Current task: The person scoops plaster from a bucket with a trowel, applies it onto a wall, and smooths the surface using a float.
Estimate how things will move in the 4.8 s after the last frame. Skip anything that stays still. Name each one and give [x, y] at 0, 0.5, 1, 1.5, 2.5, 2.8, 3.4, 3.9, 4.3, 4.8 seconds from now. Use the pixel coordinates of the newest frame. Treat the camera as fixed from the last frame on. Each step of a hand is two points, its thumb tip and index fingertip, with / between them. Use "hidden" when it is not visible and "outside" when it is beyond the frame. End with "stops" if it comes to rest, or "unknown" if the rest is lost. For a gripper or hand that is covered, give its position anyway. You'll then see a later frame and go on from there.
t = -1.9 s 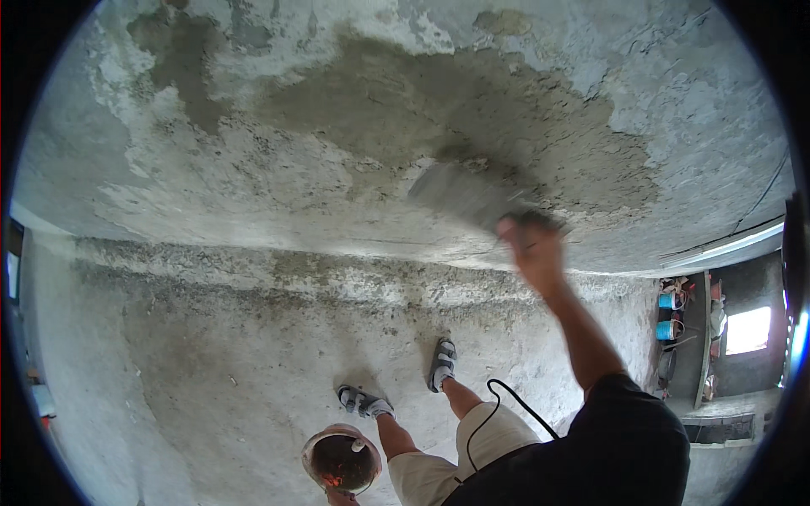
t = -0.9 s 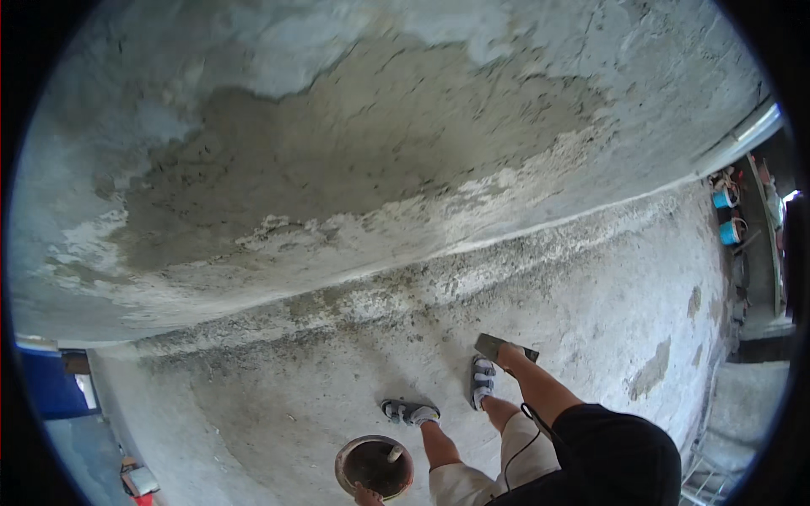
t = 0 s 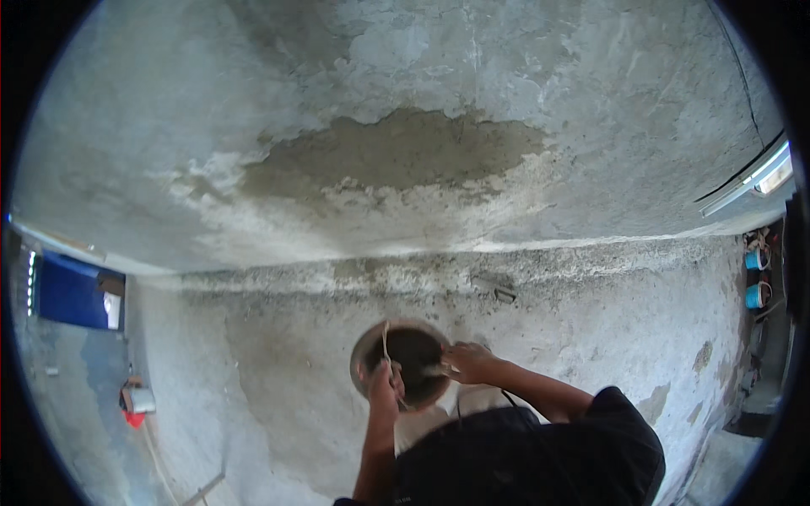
plaster bucket with wire handle: [401, 364] [416, 371] [328, 409] [227, 367] [280, 294] [299, 302] [321, 312] [308, 306] [306, 315] [318, 318]
pointed trowel: [430, 371] [418, 314] [389, 349] [378, 337] [393, 270] [406, 229] [399, 224] [409, 211] [405, 200] [404, 194]
left hand: [384, 360]/[396, 369] [350, 374]/[372, 373] [271, 380]/[299, 386] [202, 334]/[226, 344] [262, 282]/[264, 294] [281, 298]/[281, 312] [289, 308]/[289, 322] [281, 305]/[282, 319] [279, 309]/[280, 323] [286, 314]/[285, 327]
right hand: [449, 365]/[448, 355] [438, 356]/[433, 344] [399, 377]/[407, 373] [385, 382]/[375, 381] [331, 299]/[342, 296] [358, 258]/[377, 253] [366, 241]/[379, 240] [378, 232]/[390, 231] stops

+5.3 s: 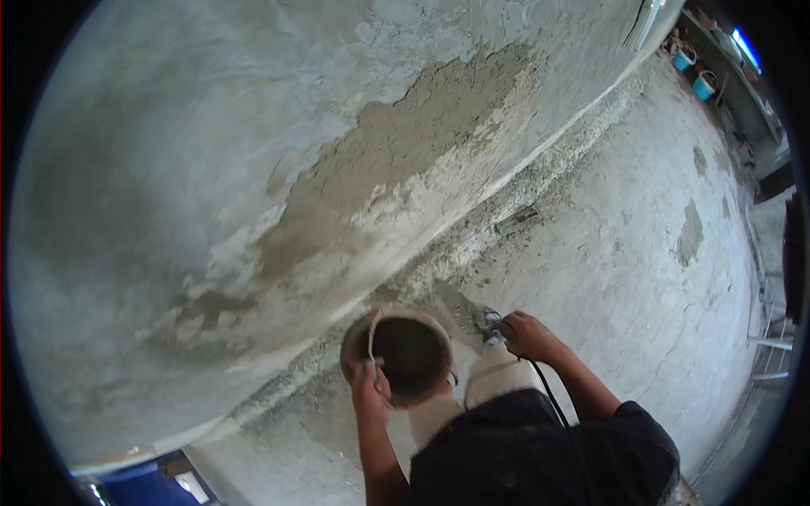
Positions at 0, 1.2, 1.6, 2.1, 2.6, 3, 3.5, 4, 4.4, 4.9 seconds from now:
plaster bucket with wire handle: [397, 358] [367, 382] [353, 372] [373, 364] [387, 351] [387, 344] [388, 353] [399, 351] stops
pointed trowel: [466, 314] [448, 343] [469, 239] [410, 205] [418, 200] [403, 204] [422, 195] [374, 216] [389, 184] [415, 186]
left hand: [367, 363]/[381, 365] [276, 371]/[337, 348] [268, 389]/[316, 370] [317, 392]/[345, 382] [330, 383]/[356, 379] [335, 375]/[361, 373] [337, 379]/[363, 377] [338, 378]/[367, 375] stops
right hand: [507, 336]/[505, 320] [522, 362]/[499, 339] [485, 302]/[476, 283] [420, 246]/[429, 231] [422, 238]/[434, 226] [416, 237]/[424, 225] [433, 231]/[442, 220] [405, 241]/[411, 231] [415, 219]/[422, 209] [432, 223]/[439, 213]

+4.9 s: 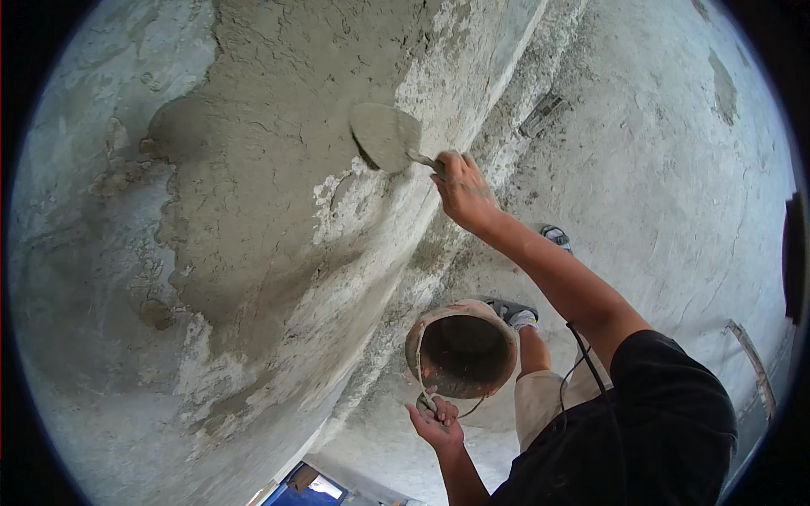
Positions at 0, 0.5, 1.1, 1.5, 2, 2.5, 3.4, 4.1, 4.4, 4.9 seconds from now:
plaster bucket with wire handle: [462, 350] [463, 347] [462, 363] [432, 448] outside outside outside [421, 362] [429, 343] [399, 346]
pointed trowel: [390, 139] [388, 147] [462, 174] [625, 213] [561, 494] [396, 456] [500, 443] [456, 146] [393, 152] [395, 154]
left hand: [403, 405]/[435, 389] [405, 404]/[437, 387] [403, 410]/[431, 389] [369, 501]/[360, 458] outside outside outside/[294, 470] [348, 413]/[377, 393] [350, 402]/[375, 384] [340, 394]/[365, 374]
right hand: [437, 178]/[440, 161] [441, 182]/[443, 166] [514, 213]/[517, 198] [659, 274]/[662, 241] [675, 486]/[680, 477] [440, 460]/[440, 453] [561, 494]/[543, 457] [497, 269]/[497, 211] [426, 256]/[437, 200] [400, 256]/[423, 211]

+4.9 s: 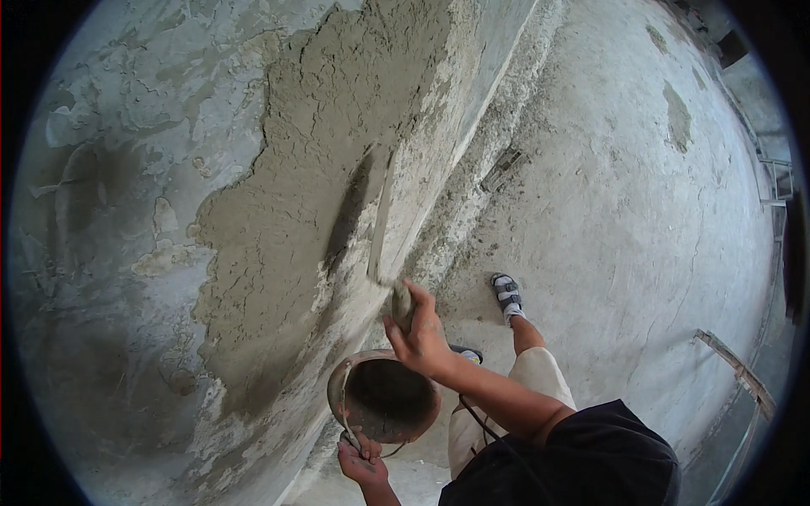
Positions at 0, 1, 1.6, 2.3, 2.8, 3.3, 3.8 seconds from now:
plaster bucket with wire handle: [385, 397] [410, 386] [397, 385] [418, 382] [411, 381] [420, 386] [398, 467]
pointed trowel: [382, 228] [334, 249] [396, 211] [365, 206] [341, 233] [339, 310] [452, 427]
left hand: [334, 443]/[355, 424] [353, 433]/[376, 416] [345, 437]/[370, 423] [360, 430]/[384, 417] [359, 431]/[384, 417] [364, 433]/[387, 415] [352, 499]/[349, 466]
right hand: [388, 319]/[409, 280] [370, 326]/[384, 289] [398, 287]/[417, 259] [381, 294]/[401, 260] [382, 300]/[393, 271] [418, 344]/[410, 315] [532, 397]/[518, 394]

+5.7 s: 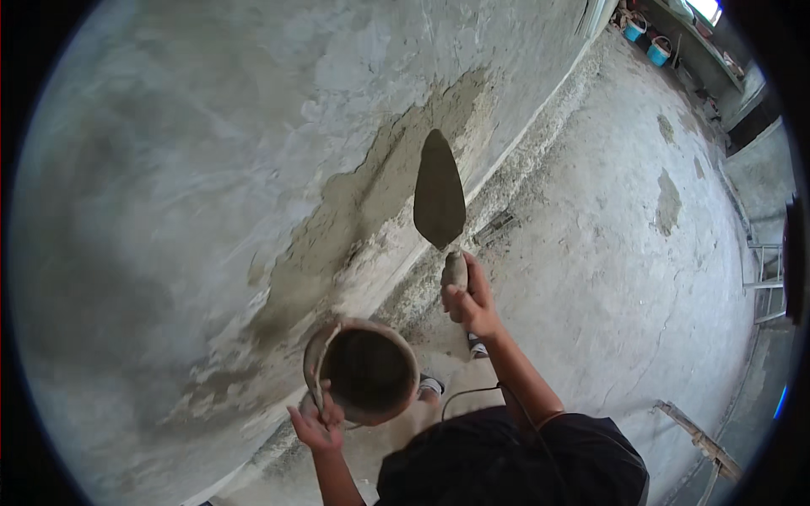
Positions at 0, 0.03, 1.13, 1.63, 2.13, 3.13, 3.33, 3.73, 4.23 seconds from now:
plaster bucket with wire handle: [362, 371] [364, 369] [385, 360] [383, 365] [383, 367] [394, 362] [394, 363] [395, 362] [400, 358]
pointed trowel: [440, 202] [438, 201] [359, 213] [379, 196] [386, 187] [377, 172] [402, 175] [340, 227] [357, 189]
left hand: [282, 410]/[324, 383] [288, 408]/[329, 383] [323, 399]/[359, 387] [323, 398]/[360, 388] [324, 400]/[360, 389] [328, 396]/[364, 385] [325, 396]/[361, 385] [328, 393]/[364, 382] [333, 390]/[368, 380]
right hand: [453, 292]/[454, 259] [445, 288]/[450, 256] [392, 262]/[396, 234] [412, 257]/[413, 231] [420, 250]/[421, 224] [423, 238]/[428, 212] [428, 242]/[434, 215] [400, 273]/[396, 246] [407, 251]/[405, 226]

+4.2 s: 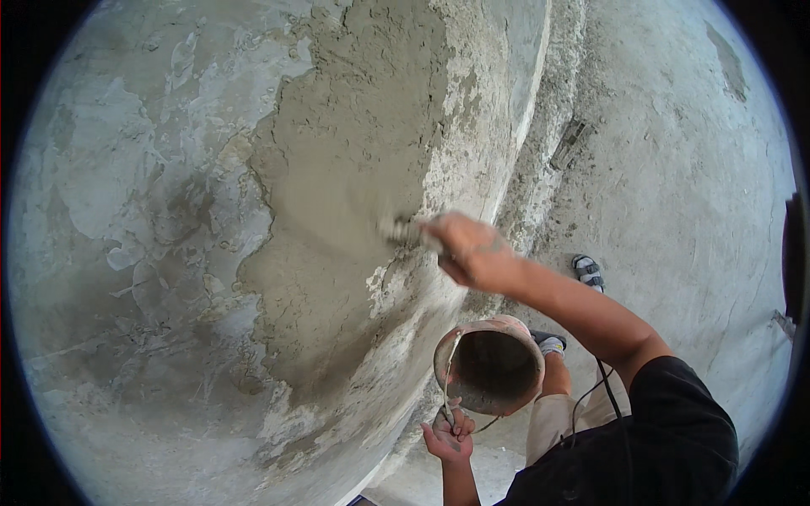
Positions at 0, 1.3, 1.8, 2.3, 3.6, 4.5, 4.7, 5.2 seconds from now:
plaster bucket with wire handle: [490, 367] [487, 377] [453, 441] [409, 504] outside [455, 471] [450, 477] [442, 481]
pointed trowel: [342, 209] [503, 148] [499, 302] [443, 422] [541, 390] [553, 292] [543, 301] [497, 341]
left hand: [416, 424]/[457, 400] [415, 435]/[459, 408] [405, 464]/[419, 445] outside/[372, 486] outside/[393, 476] [341, 494]/[404, 451] [346, 496]/[405, 453] [352, 485]/[405, 453]
right hand: [447, 256]/[426, 229] [540, 215]/[539, 181] [572, 342]/[574, 303] [495, 419]/[484, 411] [654, 384]/[628, 347] [671, 354]/[649, 316] [670, 359]/[650, 315] [637, 392]/[619, 348]

